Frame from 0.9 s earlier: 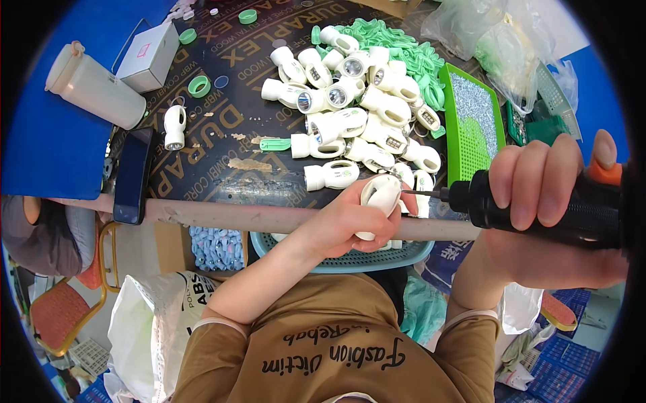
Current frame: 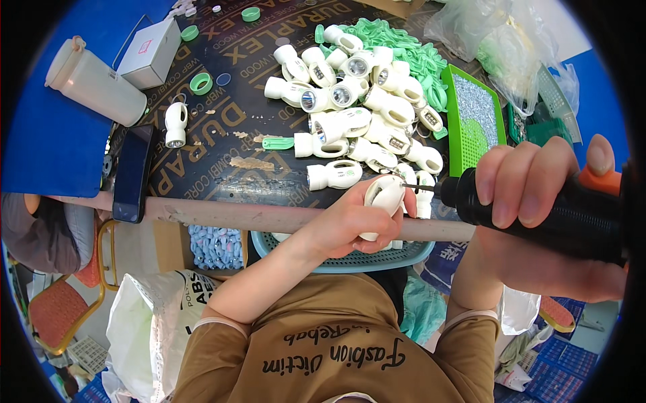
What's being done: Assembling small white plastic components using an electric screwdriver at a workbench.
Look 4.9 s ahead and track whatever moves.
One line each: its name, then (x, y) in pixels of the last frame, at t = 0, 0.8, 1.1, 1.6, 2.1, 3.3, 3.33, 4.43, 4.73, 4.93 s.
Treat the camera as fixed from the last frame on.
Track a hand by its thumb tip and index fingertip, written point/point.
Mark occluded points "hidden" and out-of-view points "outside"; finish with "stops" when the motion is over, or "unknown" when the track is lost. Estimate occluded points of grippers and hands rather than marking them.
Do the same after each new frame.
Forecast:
black and orange electric screwdriver: (545, 210) (525, 250) (508, 262) (516, 263) (564, 280) (548, 148) (547, 148) (546, 143) stops
left hand: (392, 228)/(408, 213) (390, 219)/(396, 205) (388, 217)/(392, 206) (391, 223)/(396, 209) (416, 148)/(388, 112) (374, 200)/(395, 186) (379, 202)/(398, 189) (400, 214)/(399, 167) (396, 198)/(398, 161) (398, 201)/(403, 167)
right hand: (588, 348)/(597, 162) (521, 363)/(551, 187) (509, 365)/(541, 220) (509, 357)/(538, 225) (576, 335)/(590, 250) (562, 143)/(544, 128) (562, 142)/(544, 128) (562, 137)/(544, 124) stops

